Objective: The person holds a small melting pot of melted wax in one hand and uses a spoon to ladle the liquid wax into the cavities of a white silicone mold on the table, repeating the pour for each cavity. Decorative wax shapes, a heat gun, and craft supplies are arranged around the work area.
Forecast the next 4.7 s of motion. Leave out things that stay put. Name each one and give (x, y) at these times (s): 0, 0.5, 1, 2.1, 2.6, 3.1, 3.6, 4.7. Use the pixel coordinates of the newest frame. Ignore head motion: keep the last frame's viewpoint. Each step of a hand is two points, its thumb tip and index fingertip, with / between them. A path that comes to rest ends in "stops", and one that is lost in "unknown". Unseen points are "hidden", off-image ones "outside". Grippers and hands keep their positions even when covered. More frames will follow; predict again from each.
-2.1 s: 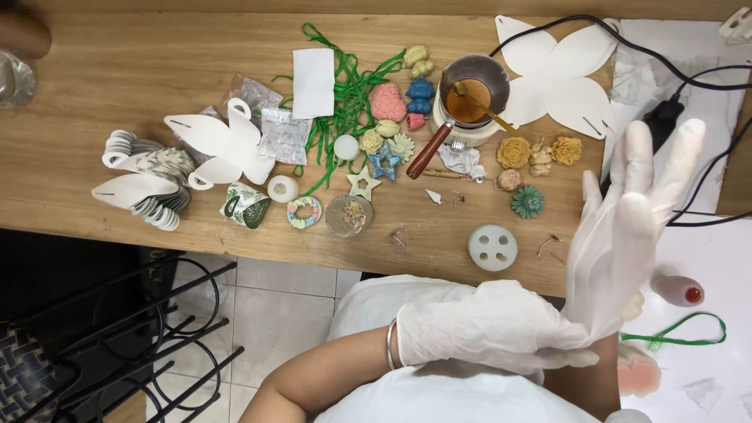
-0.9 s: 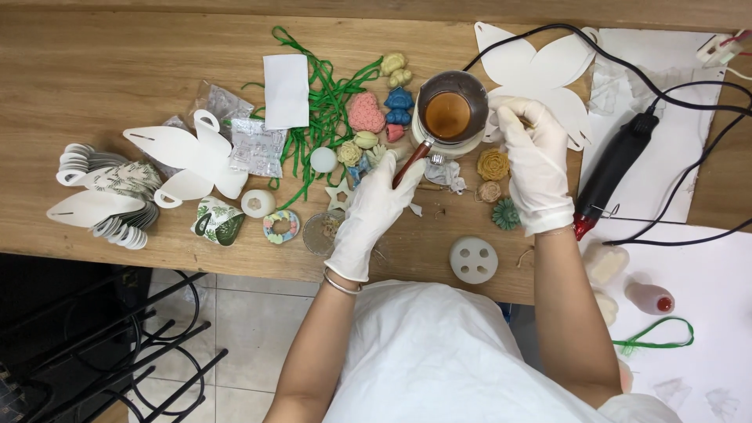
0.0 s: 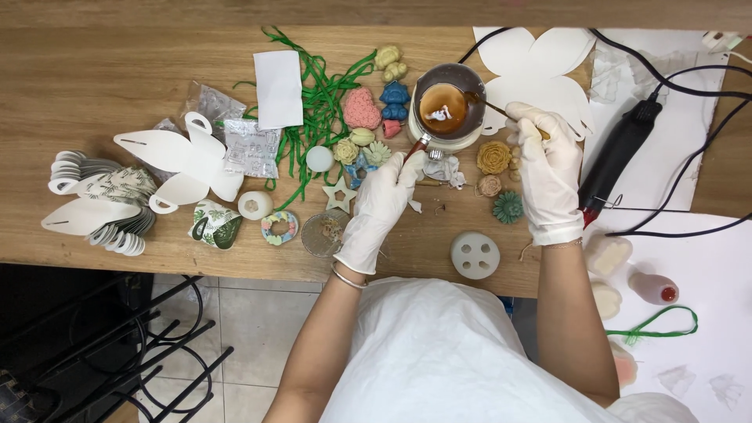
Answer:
long gold spoon: (505, 114) (505, 120) (506, 119) (499, 128) (506, 127) (496, 126) (495, 131) (503, 137)
right hand: (524, 123)/(512, 113) (525, 137)/(514, 122) (516, 136)/(508, 118) (514, 146)/(508, 134) (526, 141)/(519, 133) (509, 134)/(502, 123) (508, 150)/(503, 132) (527, 156)/(519, 142)

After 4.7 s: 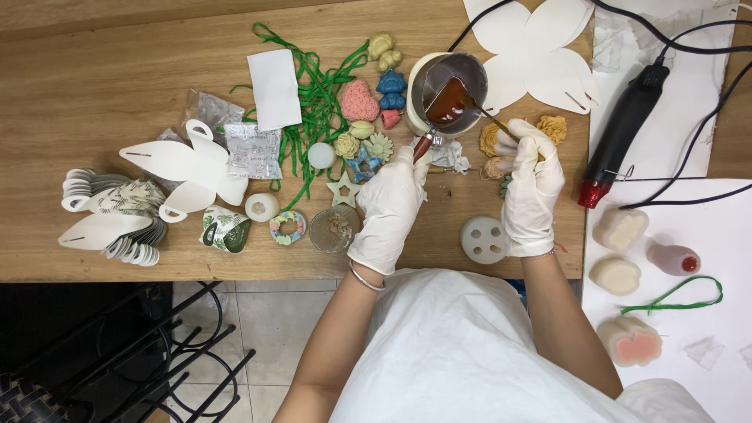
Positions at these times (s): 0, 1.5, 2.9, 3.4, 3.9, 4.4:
small metal melting pot with wooden handle: (452, 94) (449, 94) (458, 102) (457, 108) (458, 110) (460, 103)
long gold spoon: (498, 123) (493, 125) (550, 269) (550, 287) (542, 284) (572, 243)
right hand: (525, 141)/(515, 128) (547, 133)/(525, 130) (599, 290)/(576, 279) (594, 305)/(573, 294) (575, 303)/(560, 294) (629, 274)/(608, 259)

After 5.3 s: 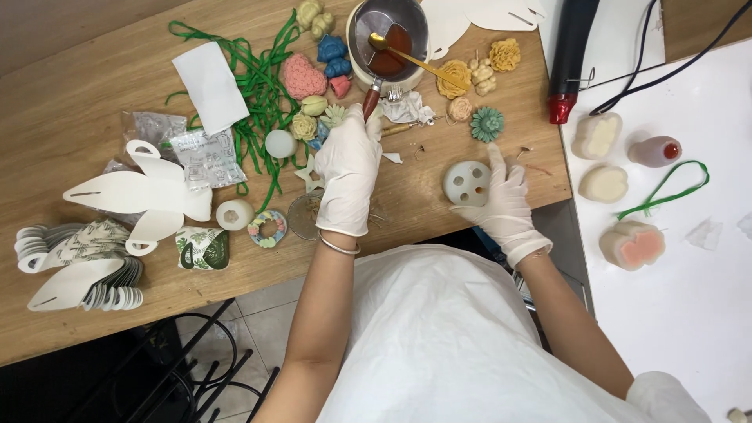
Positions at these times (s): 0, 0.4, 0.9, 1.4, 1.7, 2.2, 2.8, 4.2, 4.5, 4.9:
long gold spoon: (414, 61) (414, 61) (414, 61) (414, 61) (414, 61) (408, 32) (445, 50) (515, 136) (518, 160) (512, 162)
round white four-cavity silicone mold: (469, 184) (464, 180) (464, 170) (449, 150) stops
right hand: (457, 210)/(498, 141) (446, 204)/(468, 152) (449, 195)/(469, 142) (432, 176)/(450, 122) (435, 157)/(466, 99) (431, 17)/(425, 18) (482, 36)/(461, 41) (562, 127)/(539, 128) (558, 151)/(538, 154) (550, 154)/(539, 155)

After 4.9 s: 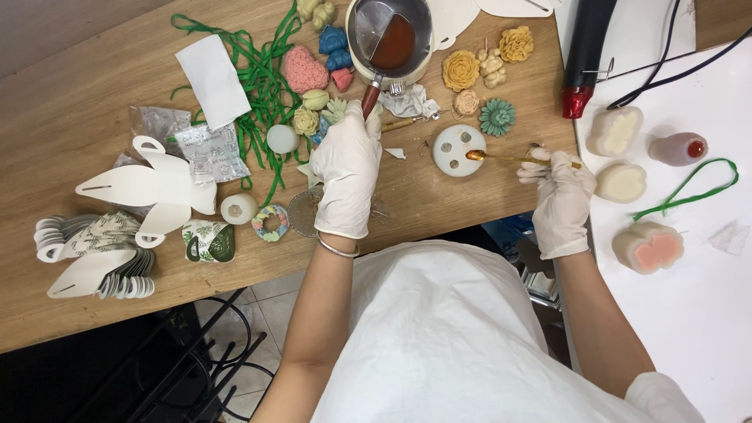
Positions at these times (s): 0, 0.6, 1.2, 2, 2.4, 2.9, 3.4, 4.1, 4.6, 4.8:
long gold spoon: (522, 160) (494, 168) (503, 80) (442, 49) (455, 47) (465, 56) (506, 105) (523, 156) (505, 164) (491, 172)
right hand: (562, 153)/(551, 154) (506, 187)/(505, 179) (548, 76)/(527, 70) (482, 27)/(459, 35) (501, 28)/(476, 34) (512, 38)/(485, 44) (556, 93)/(532, 95) (564, 149)/(550, 150) (530, 170)/(521, 167) (504, 193)/(501, 182)

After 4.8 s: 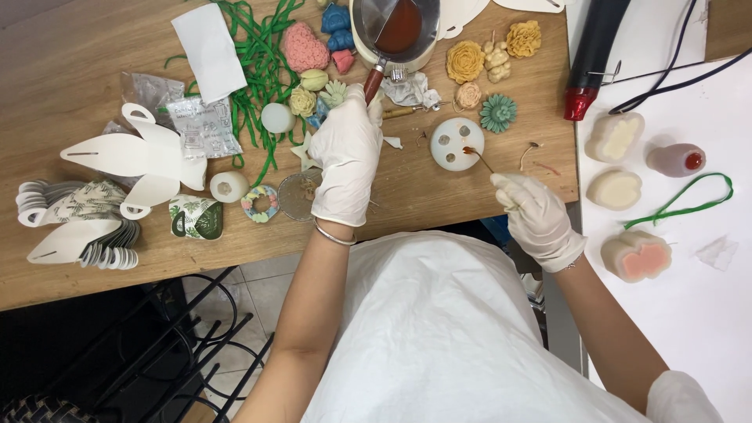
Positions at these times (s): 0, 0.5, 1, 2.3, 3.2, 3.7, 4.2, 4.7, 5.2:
small metal melting pot with wooden handle: (396, 21) (398, 10) (380, 1) (372, 5) (373, 11) (372, 14) (366, 6) stops
long gold spoon: (490, 169) (506, 150) outside (471, 24) (501, 127) (479, 154) (516, 117) outside (427, 7)
right hand: (502, 191)/(499, 180) (524, 182)/(518, 165) outside outside/(490, 5) (537, 103)/(517, 112) (505, 167)/(494, 163) (522, 125)/(513, 124) outside outside

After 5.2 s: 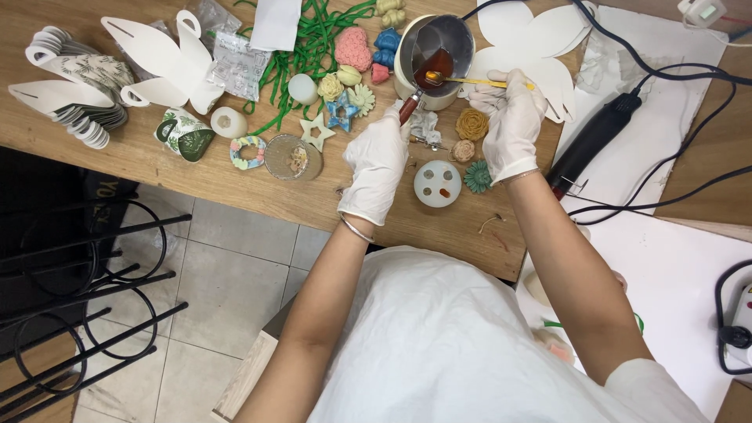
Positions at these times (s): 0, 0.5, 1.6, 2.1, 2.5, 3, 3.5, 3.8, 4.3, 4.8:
long gold spoon: (479, 82) (496, 98) (487, 202) (464, 208) (459, 214) (520, 121) (481, 86) (476, 92) (494, 105) (497, 180)
right hand: (521, 68)/(497, 73) (543, 88)/(515, 91) (521, 198)/(506, 196) (481, 226)/(479, 219) (470, 238)/(464, 224) (565, 119)/(539, 116) (519, 79)/(499, 78) (515, 81)/(494, 84) (541, 98)/(515, 99) (539, 175)/(515, 174)

